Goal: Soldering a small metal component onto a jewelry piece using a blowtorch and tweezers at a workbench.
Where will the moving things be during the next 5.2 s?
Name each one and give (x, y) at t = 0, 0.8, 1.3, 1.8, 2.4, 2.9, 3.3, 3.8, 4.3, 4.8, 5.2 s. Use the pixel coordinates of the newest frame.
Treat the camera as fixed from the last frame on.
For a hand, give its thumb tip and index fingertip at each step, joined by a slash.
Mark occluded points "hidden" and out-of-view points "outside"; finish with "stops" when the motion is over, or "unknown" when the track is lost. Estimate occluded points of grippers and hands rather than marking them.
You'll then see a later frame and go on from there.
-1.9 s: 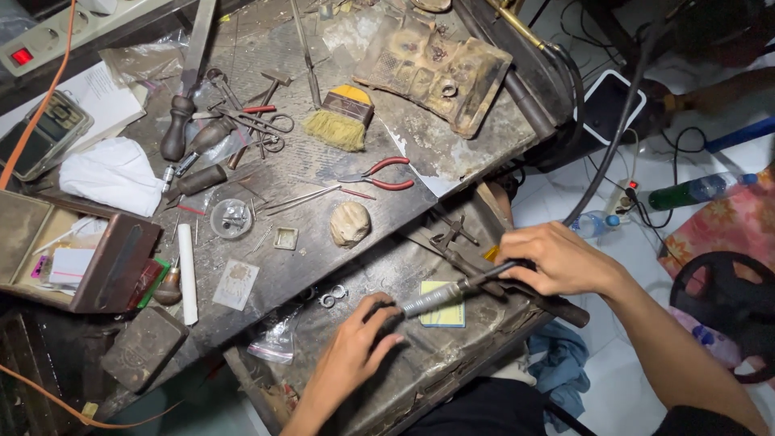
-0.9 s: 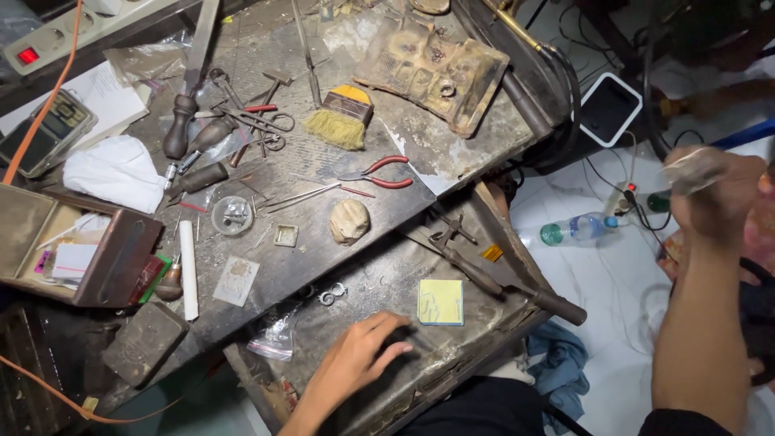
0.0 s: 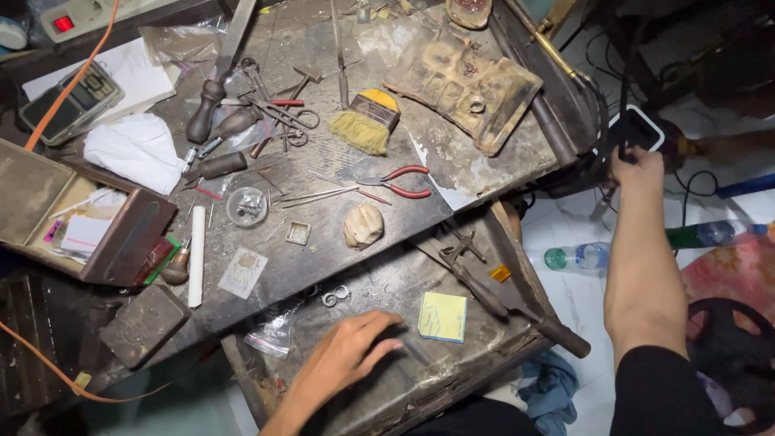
brass blowtorch: (545, 45) (545, 45) (546, 45) (599, 47) (580, 200) (574, 216) (592, 216) (594, 198) (617, 225) (616, 223) (631, 225)
dark-handled jeweler's saw: (562, 335) (562, 335) (562, 335) (562, 335) (562, 335) (562, 335) (562, 335) (562, 335) (562, 335) (562, 335) (467, 237)
left hand: (402, 344)/(399, 325) (400, 332)/(397, 312) (407, 349)/(403, 326) (427, 374)/(425, 352) (422, 408)/(468, 373) (426, 421)/(481, 380) (422, 422)/(481, 373) (534, 384)/(536, 331) (598, 311)/(588, 258) (592, 297)/(558, 290) (602, 318)/(592, 317)
right hand: (634, 147)/(635, 144) (689, 37)/(680, 25) (551, 79)/(566, 55) (607, 88)/(616, 90) (587, 250)/(603, 245) (583, 268)/(600, 259) (596, 269)/(614, 260) (591, 258)/(602, 255) (574, 285)/(589, 280) (510, 301)/(506, 283) (511, 307)/(506, 293)

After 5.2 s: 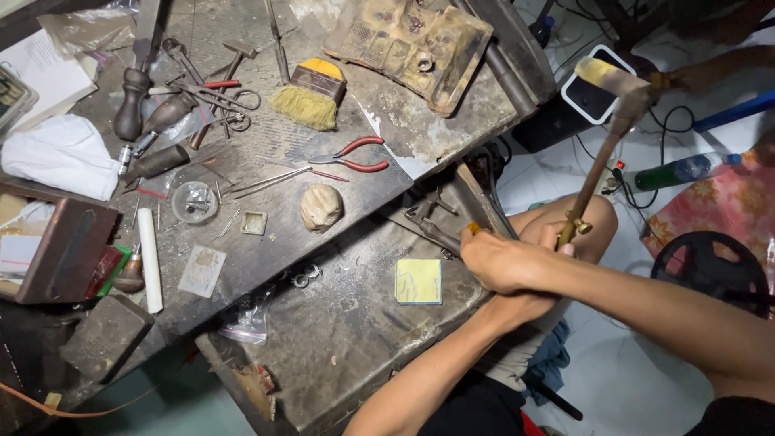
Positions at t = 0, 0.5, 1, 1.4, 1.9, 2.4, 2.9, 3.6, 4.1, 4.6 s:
brass blowtorch: (593, 177) (582, 181) (561, 185) (559, 180) (543, 189) (533, 188) (531, 189) (530, 189) (525, 191) (521, 190)
yellow-orange lighter: (473, 228) (473, 228) (473, 228) (448, 241) (417, 257) (608, 110) (508, 109) (500, 122) (477, 172) (446, 251)
wooden-handled file: (436, 237) (416, 233) (359, 263) stops
dark-handled jeweler's saw: (434, 208) (422, 224) (412, 329) (408, 321) stops
left hand: (568, 276)/(562, 275) (570, 277)/(567, 254) (557, 250)/(551, 246) (551, 245)/(540, 236) (551, 247)/(530, 224) (549, 248)/(516, 215) (548, 252)/(541, 231) (546, 249)/(539, 237) (544, 249)/(537, 237) (547, 248)/(530, 229)
right hand: (483, 274)/(477, 261) (447, 274)/(450, 259) (377, 289)/(379, 274) (449, 243)/(454, 251) (424, 264)/(431, 272) (600, 106)/(577, 117) (499, 115)/(511, 108) (478, 120)/(486, 105) (456, 178)/(456, 150) (528, 187)/(504, 187)

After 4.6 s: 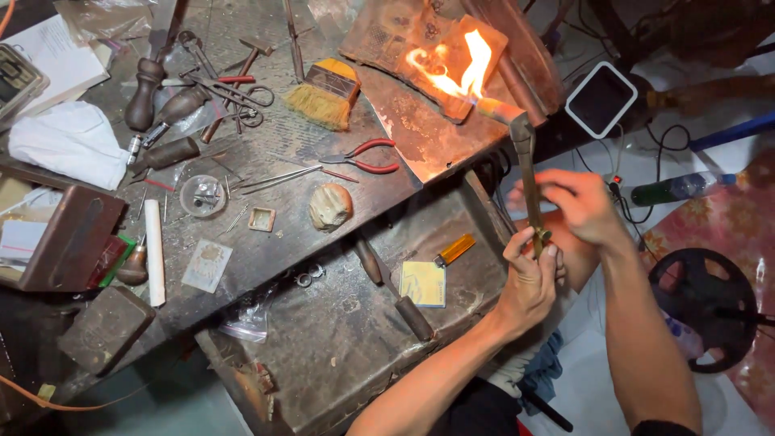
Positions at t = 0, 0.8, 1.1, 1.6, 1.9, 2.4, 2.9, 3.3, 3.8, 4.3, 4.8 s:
brass blowtorch: (530, 194) (522, 142) (515, 136) (513, 143) (512, 140) (510, 140) (507, 142) (511, 139) (512, 142) (528, 140) (521, 142)
left hand: (554, 252)/(539, 233) (490, 275)/(482, 235) (410, 275)/(426, 257) (384, 283)/(406, 260) (385, 266)/(401, 254) (377, 261)/(392, 250) stops
right hand: (538, 191)/(515, 190) (539, 199)/(556, 162) (547, 186)/(551, 176) (544, 193)/(545, 182) (541, 192)/(542, 181) (535, 197)/(536, 184) (533, 198)/(536, 186) (536, 197)/(538, 185) (536, 197)/(539, 185) (548, 199)/(555, 186) (545, 200)/(550, 188)

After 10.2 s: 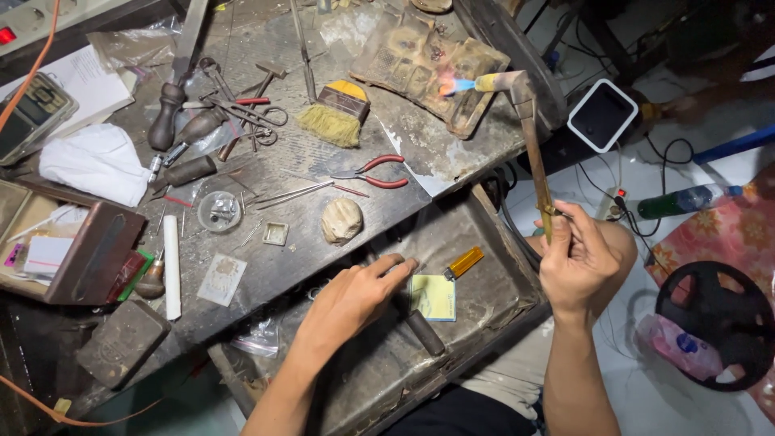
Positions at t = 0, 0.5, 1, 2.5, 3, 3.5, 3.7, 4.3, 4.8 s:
left hand: (389, 285)/(411, 270) (383, 286)/(406, 272) (389, 286)/(400, 278) stops

